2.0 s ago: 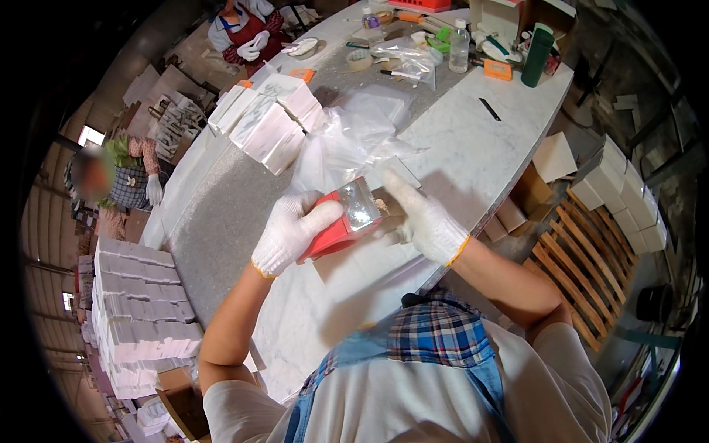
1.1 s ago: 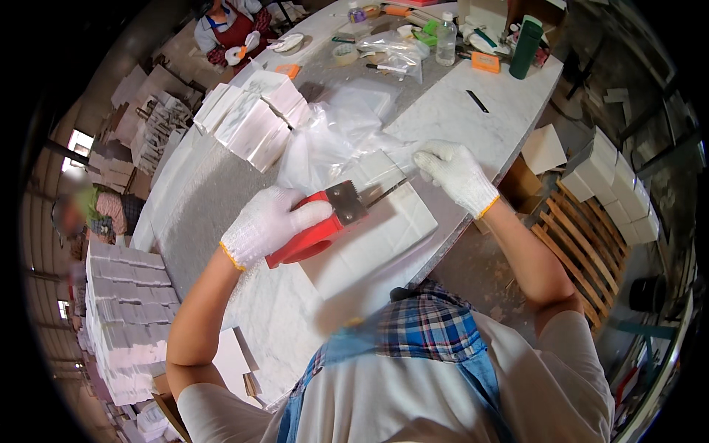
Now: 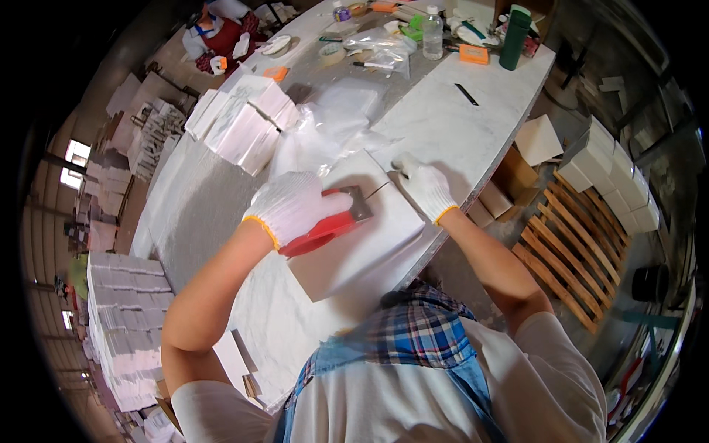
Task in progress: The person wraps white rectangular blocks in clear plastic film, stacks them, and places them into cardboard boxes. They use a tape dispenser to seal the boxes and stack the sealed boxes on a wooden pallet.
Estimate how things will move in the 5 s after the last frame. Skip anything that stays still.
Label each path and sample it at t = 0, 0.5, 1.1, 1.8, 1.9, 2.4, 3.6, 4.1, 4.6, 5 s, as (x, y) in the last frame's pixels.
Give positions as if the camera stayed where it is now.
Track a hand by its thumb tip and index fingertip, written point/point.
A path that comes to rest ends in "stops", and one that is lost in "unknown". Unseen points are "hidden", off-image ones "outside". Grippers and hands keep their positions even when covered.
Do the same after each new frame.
red tape dispenser: (327, 224) (326, 227) (256, 275) (277, 287) (285, 282) (304, 296) (243, 302) stops
closed white cardboard box: (354, 230) (354, 230) (354, 230) (354, 230) (354, 230) (354, 230) (346, 224) (352, 224) (337, 227) (371, 254)
left hand: (349, 204)/(311, 208) (346, 199)/(325, 201) (264, 252)/(249, 259) (278, 280)/(264, 288) (291, 272)/(276, 278) (304, 264)/(306, 280) (298, 238)/(292, 230) (291, 234)/(298, 224) (290, 229)/(300, 222) (304, 206)/(316, 201)
right hand: (397, 176)/(401, 168) (347, 160)/(355, 145) (350, 151)/(364, 139) (276, 221)/(300, 211) (276, 221)/(300, 211) (273, 220)/(297, 208) (364, 173)/(368, 149) (375, 144)/(373, 151) (369, 148)/(361, 159) (453, 212)/(433, 209)

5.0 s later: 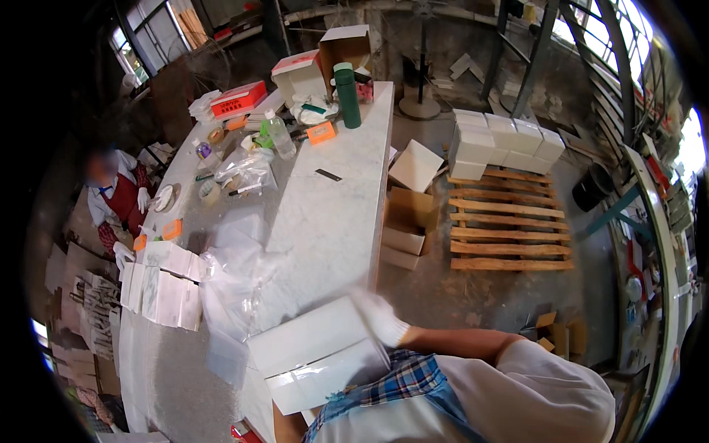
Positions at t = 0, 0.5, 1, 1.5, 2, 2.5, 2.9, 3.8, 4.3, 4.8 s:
closed white cardboard box: (318, 354) (315, 354) (324, 356) (354, 347) (451, 274) (515, 221) (528, 187) (528, 170) (510, 176) (499, 179)
left hand: (247, 342)/(256, 333) (249, 329)/(260, 322) (243, 299)/(260, 296) (278, 320)/(303, 320) (397, 234)/(416, 249) (483, 169)/(494, 186) (499, 145)/(506, 154) (503, 143)/(506, 151) (489, 152)/(487, 159) (496, 174)/(499, 181)
right hand: (353, 290)/(341, 295) (364, 312)/(365, 303) (364, 317)/(353, 322) (386, 320)/(374, 319) (473, 260)/(465, 253) (530, 210)/(520, 211) (532, 182)/(524, 184) (532, 171)/(527, 176) (518, 176)/(514, 180) (512, 171)/(507, 175)

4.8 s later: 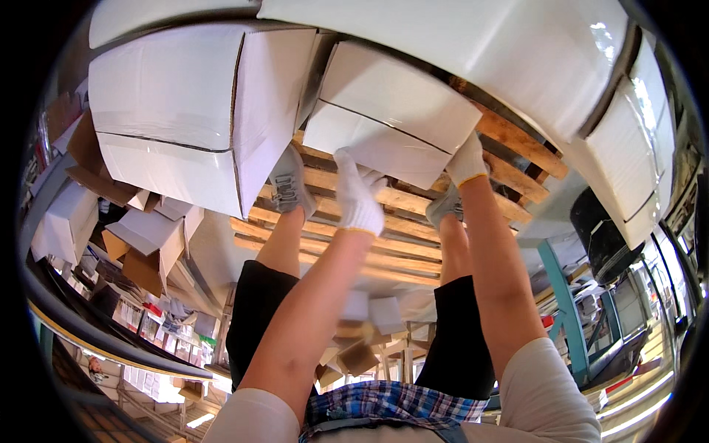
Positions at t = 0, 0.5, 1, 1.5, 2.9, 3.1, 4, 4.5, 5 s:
closed white cardboard box: (390, 116) (404, 123) (403, 125) (395, 123) (388, 106) (381, 104) (385, 96) (369, 95) (369, 95)
left hand: (337, 151)/(360, 149) (418, 158)/(413, 143) (426, 155)/(418, 146) (419, 143)/(412, 136) (395, 79)/(385, 44) (390, 73)/(377, 43) (392, 82)/(379, 43) (366, 287)/(355, 269) (283, 327)/(270, 324)
right hand: (460, 110)/(445, 101) (461, 107)/(445, 101) (475, 92)/(455, 86) (464, 103)/(442, 98) (430, 119)/(456, 113) (449, 96)/(466, 87) (421, 105)/(441, 115) (391, 246)/(400, 241) (461, 312)/(463, 296)

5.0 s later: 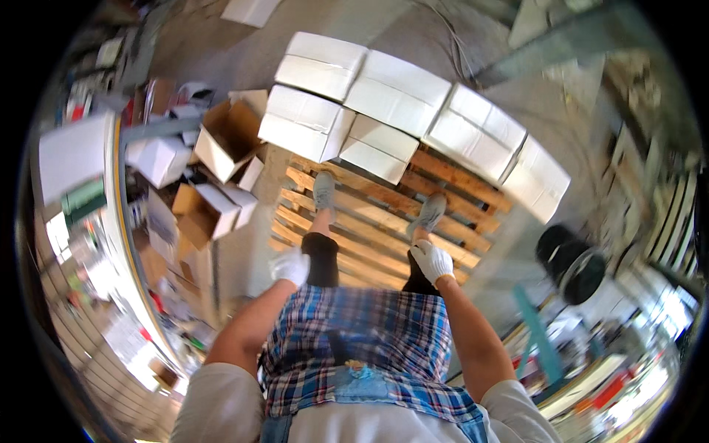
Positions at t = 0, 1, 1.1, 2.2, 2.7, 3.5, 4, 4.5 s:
left hand: (307, 257)/(298, 258) (331, 279)/(333, 281) (333, 278)/(335, 281) (308, 277)/(313, 273) (307, 276)/(312, 271) (298, 270)/(304, 268) (287, 303)/(291, 301) (301, 311)/(304, 306)
right hand: (414, 248)/(418, 247) (424, 261)/(427, 252) (423, 269)/(426, 257) (414, 309)/(422, 298) (378, 301)/(390, 288) (382, 298)/(390, 285) (370, 287)/(377, 274) (413, 272)/(417, 263)

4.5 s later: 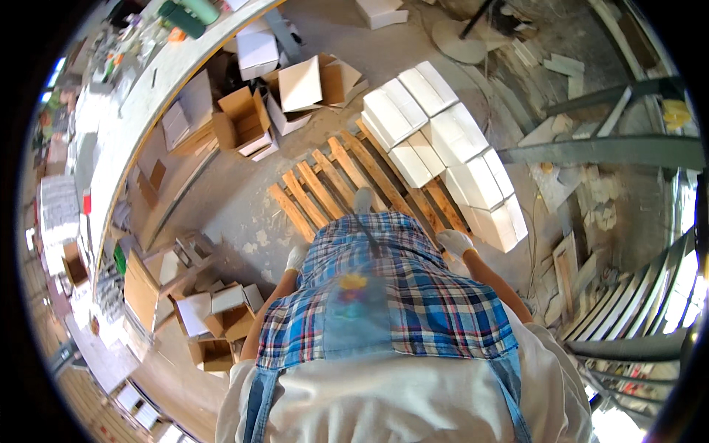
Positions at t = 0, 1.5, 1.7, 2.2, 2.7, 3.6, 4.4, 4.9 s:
open white box with brown interior: (301, 84) (301, 84) (301, 84) (301, 84) (278, 87) (134, 218) (97, 140) (116, 101)
left hand: (314, 247)/(312, 246) (261, 262)/(267, 261) (255, 267)/(259, 266) (241, 241)/(247, 244) (205, 176)/(211, 176) (121, 239)/(120, 230) (78, 157)/(75, 155) (95, 119)/(96, 117)
right hand: (437, 238)/(437, 236) (305, 151)/(317, 145) (310, 134)/(327, 123) (315, 99)/(337, 90) (275, 97)/(287, 99) (120, 203)/(107, 186) (76, 146)/(73, 143) (85, 118)/(83, 115)

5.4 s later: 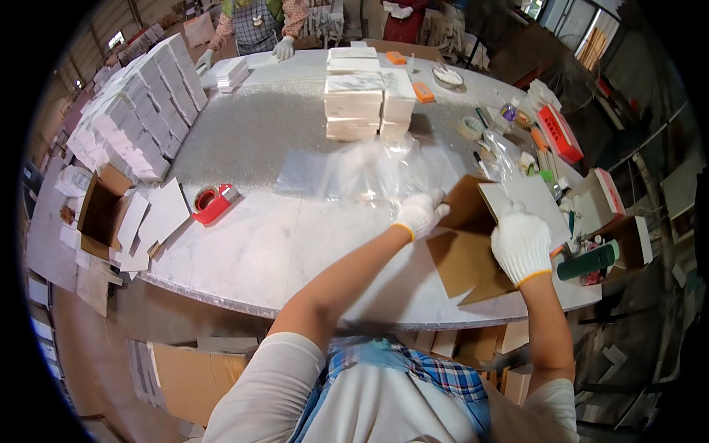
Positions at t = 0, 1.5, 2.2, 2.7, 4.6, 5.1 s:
red tape dispenser: (215, 204) (194, 194) (191, 201) stops
open white box with brown interior: (493, 236) (476, 233) (476, 233) (476, 233) (476, 233) hidden
left hand: (446, 208)/(440, 198) (199, 204)/(188, 197) (289, 239)/(286, 223) (300, 241)/(299, 230) (276, 324)/(276, 321) (255, 417)/(259, 406)
right hand: (502, 227)/(507, 217) (338, 232)/(346, 219) (415, 178)/(423, 175) (427, 174)/(443, 178) (357, 202)/(362, 180) (247, 309)/(235, 300)

